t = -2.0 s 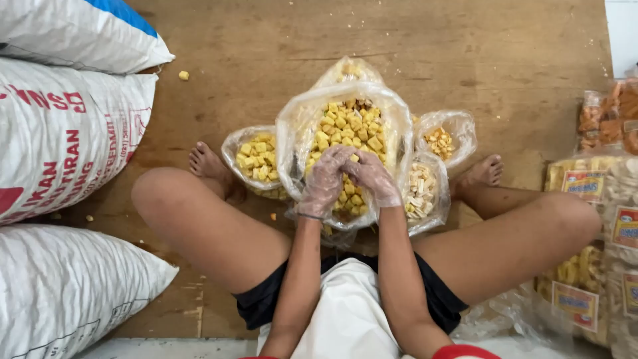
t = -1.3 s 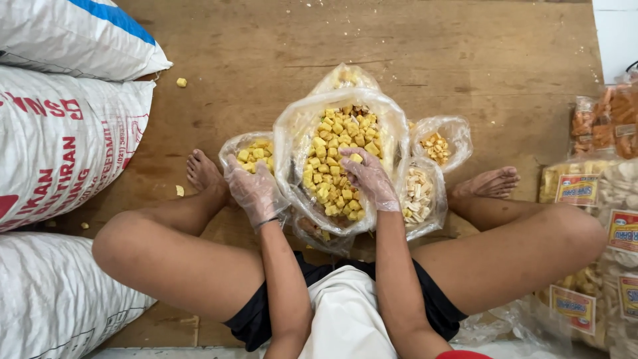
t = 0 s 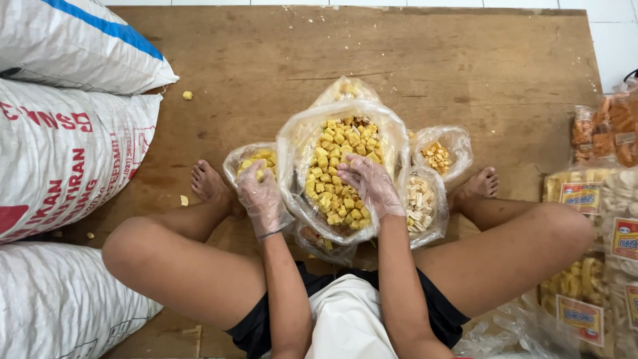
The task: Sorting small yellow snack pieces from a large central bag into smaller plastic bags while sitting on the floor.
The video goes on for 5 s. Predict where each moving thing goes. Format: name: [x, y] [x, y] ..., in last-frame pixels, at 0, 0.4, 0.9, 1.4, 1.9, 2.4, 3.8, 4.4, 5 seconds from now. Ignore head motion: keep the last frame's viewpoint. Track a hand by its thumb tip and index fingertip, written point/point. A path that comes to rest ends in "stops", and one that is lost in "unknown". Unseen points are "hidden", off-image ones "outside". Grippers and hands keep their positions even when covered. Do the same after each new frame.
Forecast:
yellow snack cube: hidden [347, 159] [334, 168] [267, 162] hidden hidden hidden hidden hidden
left hand: [266, 168]/[263, 160] [269, 162]/[262, 155] [338, 179]/[332, 165] [281, 163]/[270, 161] [281, 163]/[281, 156] [337, 181]/[337, 184] [347, 180]/[345, 168] [268, 161]/[253, 156] [345, 176]/[345, 168]
right hand: [352, 160]/[346, 156] [356, 159]/[349, 157] [340, 167]/[334, 164] [333, 195]/[338, 169] [328, 194]/[334, 172] [335, 184]/[336, 178] [340, 159]/[351, 157] [350, 165]/[358, 160] [335, 177]/[339, 167]

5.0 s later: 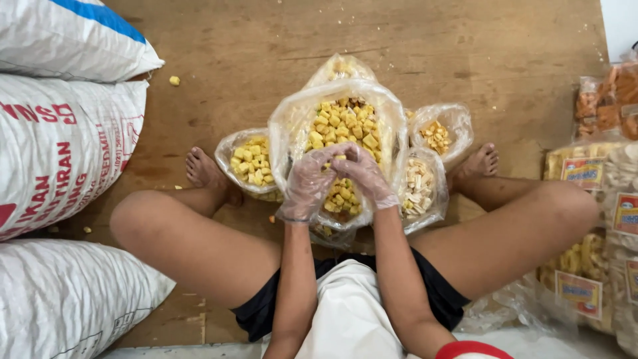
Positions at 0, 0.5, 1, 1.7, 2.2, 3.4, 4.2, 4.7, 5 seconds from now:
yellow snack cube: [339, 159] [324, 148] hidden hidden hidden hidden hidden hidden hidden
yellow snack cube: hidden hidden hidden hidden hidden [339, 150] [264, 148] hidden hidden
left hand: [339, 161]/[340, 152] [325, 156]/[325, 139] [250, 153]/[228, 151] [325, 172]/[327, 165] [343, 166]/[335, 161] [267, 146]/[245, 145] [278, 146]/[266, 140] [306, 152]/[306, 143] [326, 166]/[337, 147]
right hand: [329, 162]/[333, 152] [344, 147]/[346, 155] [329, 163]/[340, 171] [329, 176]/[327, 162] [351, 152]/[354, 134] [344, 142]/[340, 141] [348, 155]/[354, 145] [328, 155]/[328, 138] [332, 149]/[329, 153]

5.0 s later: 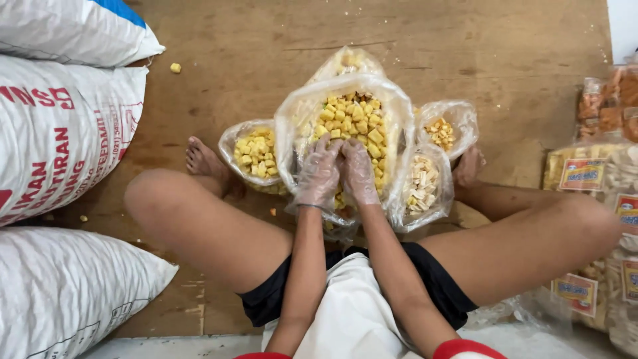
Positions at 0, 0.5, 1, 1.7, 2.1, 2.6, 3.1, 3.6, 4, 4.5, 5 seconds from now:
yellow snack cube: hidden hidden [347, 139] [312, 148] hidden hidden hidden hidden hidden hidden hidden
yellow snack cube: hidden hidden hidden hidden hidden hidden hidden hidden hidden [349, 141] [270, 142]
left hand: [332, 162]/[343, 143] [332, 154]/[336, 149] [267, 140]/[261, 129] [320, 155]/[314, 138] [255, 152]/[237, 146] [342, 163]/[337, 152] [279, 144]/[264, 136] [337, 166]/[332, 157] [340, 168]/[330, 155] [345, 157]/[346, 156] [282, 136]/[263, 131]
right hand: [339, 145]/[335, 149] [334, 148]/[331, 142] [349, 140]/[349, 134] [309, 157]/[310, 144] [323, 150]/[324, 142] [331, 147]/[323, 147] [328, 169]/[337, 152] [344, 167]/[347, 154] [343, 167]/[345, 155] [334, 145]/[341, 136] [357, 139]/[353, 141]

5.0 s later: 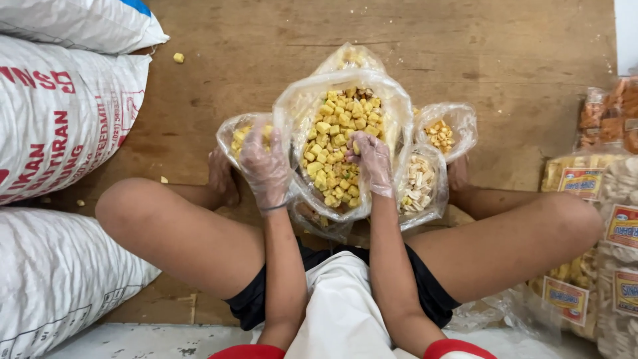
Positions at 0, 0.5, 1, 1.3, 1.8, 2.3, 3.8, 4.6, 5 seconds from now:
yellow snack cube: [356, 149] [322, 157] [282, 132] hidden hidden hidden hidden hidden hidden
left hand: [280, 127]/[261, 121] [330, 146]/[327, 146] [285, 133]/[284, 130] [283, 133]/[279, 124] [317, 164]/[313, 152] [320, 162]/[314, 159] [326, 158]/[313, 148] [330, 164]/[329, 147] [334, 164]/[333, 153]
right hand: [355, 135]/[351, 137] [333, 140]/[333, 133] [349, 135]/[358, 122] [348, 157]/[357, 137] [350, 155]/[355, 146] [345, 143]/[351, 136] [439, 153]/[445, 146] [352, 160]/[353, 151] [346, 168]/[347, 160]

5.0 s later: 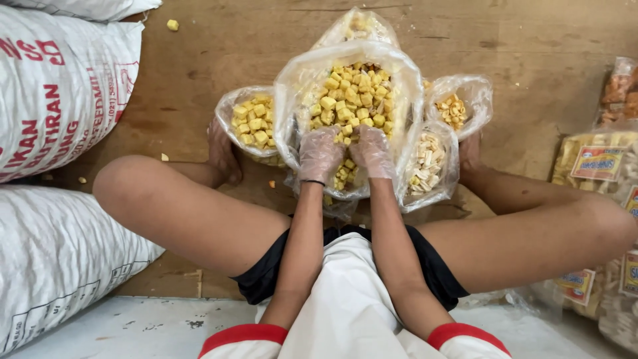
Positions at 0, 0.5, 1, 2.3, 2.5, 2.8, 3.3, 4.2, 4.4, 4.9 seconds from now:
left hand: [340, 143]/[339, 130] [343, 144]/[342, 129] [342, 143]/[343, 132] [350, 122]/[337, 134] [344, 127]/[339, 124] [346, 131]/[337, 130] [345, 133]/[340, 136] [345, 136]/[335, 141] [348, 131]/[338, 136] [287, 111]/[283, 115]
right hand: [352, 147]/[353, 138] [341, 158]/[348, 144] [345, 145]/[345, 132] [349, 155]/[350, 142] [337, 142]/[340, 129] [340, 140]/[341, 128] [348, 143]/[342, 132] [344, 152]/[349, 154] [346, 150]/[350, 155] [340, 124]/[350, 144]

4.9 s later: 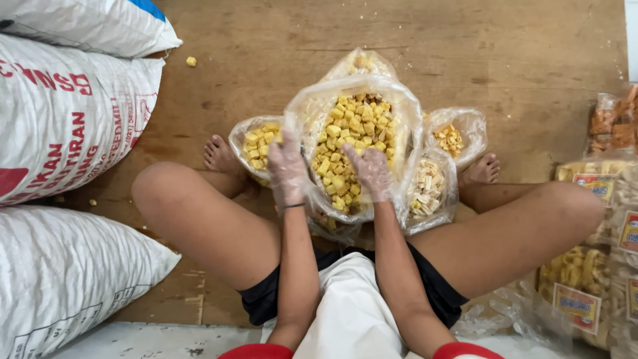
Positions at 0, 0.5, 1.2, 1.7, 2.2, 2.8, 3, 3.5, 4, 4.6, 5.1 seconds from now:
yellow snack cube: hidden hidden hidden hidden hidden hidden hidden [353, 150] [301, 133] hidden hidden
left hand: [294, 138]/[290, 142] [309, 138]/[301, 134] [364, 166]/[359, 155] [333, 147]/[342, 141] [288, 131]/[285, 140] [269, 139]/[298, 156] [300, 133]/[304, 144] [362, 153]/[359, 140] [303, 131]/[301, 130] [303, 131]/[298, 120] [336, 166]/[333, 152]
right hand: [342, 150]/[351, 170] [341, 149]/[345, 168] [352, 160]/[347, 143] [349, 148]/[353, 141] [359, 136]/[349, 146] [365, 133]/[350, 144] [364, 133]/[349, 152] [358, 140]/[348, 163] [340, 155]/[345, 162] [344, 176]/[346, 169] [350, 145]/[352, 148]

